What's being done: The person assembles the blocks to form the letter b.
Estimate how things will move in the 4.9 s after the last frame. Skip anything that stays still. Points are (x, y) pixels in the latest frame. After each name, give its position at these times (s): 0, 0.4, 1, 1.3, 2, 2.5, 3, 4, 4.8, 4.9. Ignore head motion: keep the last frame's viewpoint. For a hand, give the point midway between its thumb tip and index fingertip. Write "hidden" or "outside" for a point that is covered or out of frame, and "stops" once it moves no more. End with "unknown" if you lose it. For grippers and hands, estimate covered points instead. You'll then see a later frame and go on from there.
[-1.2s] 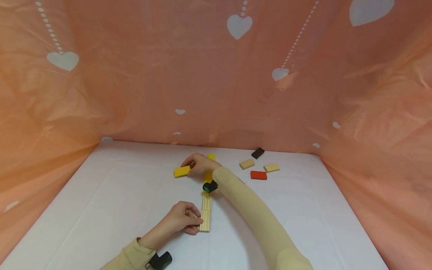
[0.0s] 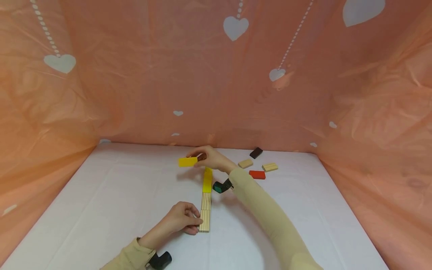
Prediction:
golden yellow block: (188, 161) (205, 169) (224, 182) (227, 188) (223, 191) (222, 191) (221, 190) (220, 186) stops
right hand: (188, 162) (205, 169) (223, 182) (225, 189) (222, 192) (222, 192) (221, 192) (220, 187) stops

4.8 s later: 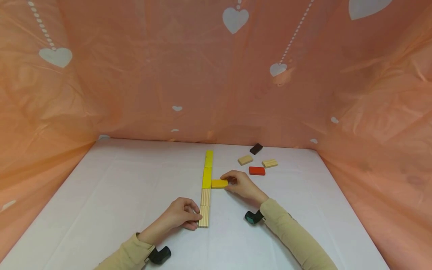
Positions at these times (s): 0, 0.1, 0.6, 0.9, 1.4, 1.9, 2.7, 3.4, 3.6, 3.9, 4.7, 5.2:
red block: (257, 171) (257, 171) (257, 171) (257, 171) (257, 171) (257, 171) (257, 171) (254, 171) (249, 174) (245, 178) (238, 182) (237, 182)
right hand: (219, 184) (219, 184) (220, 183) (228, 177) (247, 168) (252, 168) (251, 171) (250, 172) (245, 174) (239, 178) (233, 184) (232, 183)

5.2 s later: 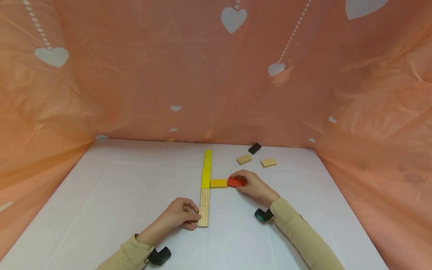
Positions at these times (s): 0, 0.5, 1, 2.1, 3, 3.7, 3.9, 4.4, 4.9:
right hand: (230, 183) (230, 184) (230, 184) (237, 177) (234, 183) (238, 173) (240, 166) (242, 160) (238, 159)

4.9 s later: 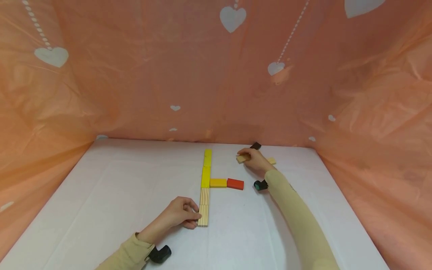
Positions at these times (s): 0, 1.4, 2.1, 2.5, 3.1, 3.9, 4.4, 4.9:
plain wooden block: (243, 158) (256, 165) (257, 189) (254, 195) (251, 196) stops
right hand: (238, 159) (250, 166) (251, 189) (248, 195) (245, 196) stops

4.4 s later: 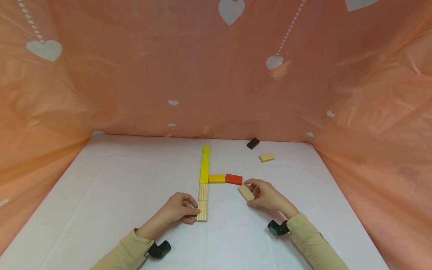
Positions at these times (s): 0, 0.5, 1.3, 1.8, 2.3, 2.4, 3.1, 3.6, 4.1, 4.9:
right hand: (243, 194) (242, 193) (243, 192) (241, 192) (240, 193) (240, 193) (250, 175) (260, 161) (262, 159) (261, 157)

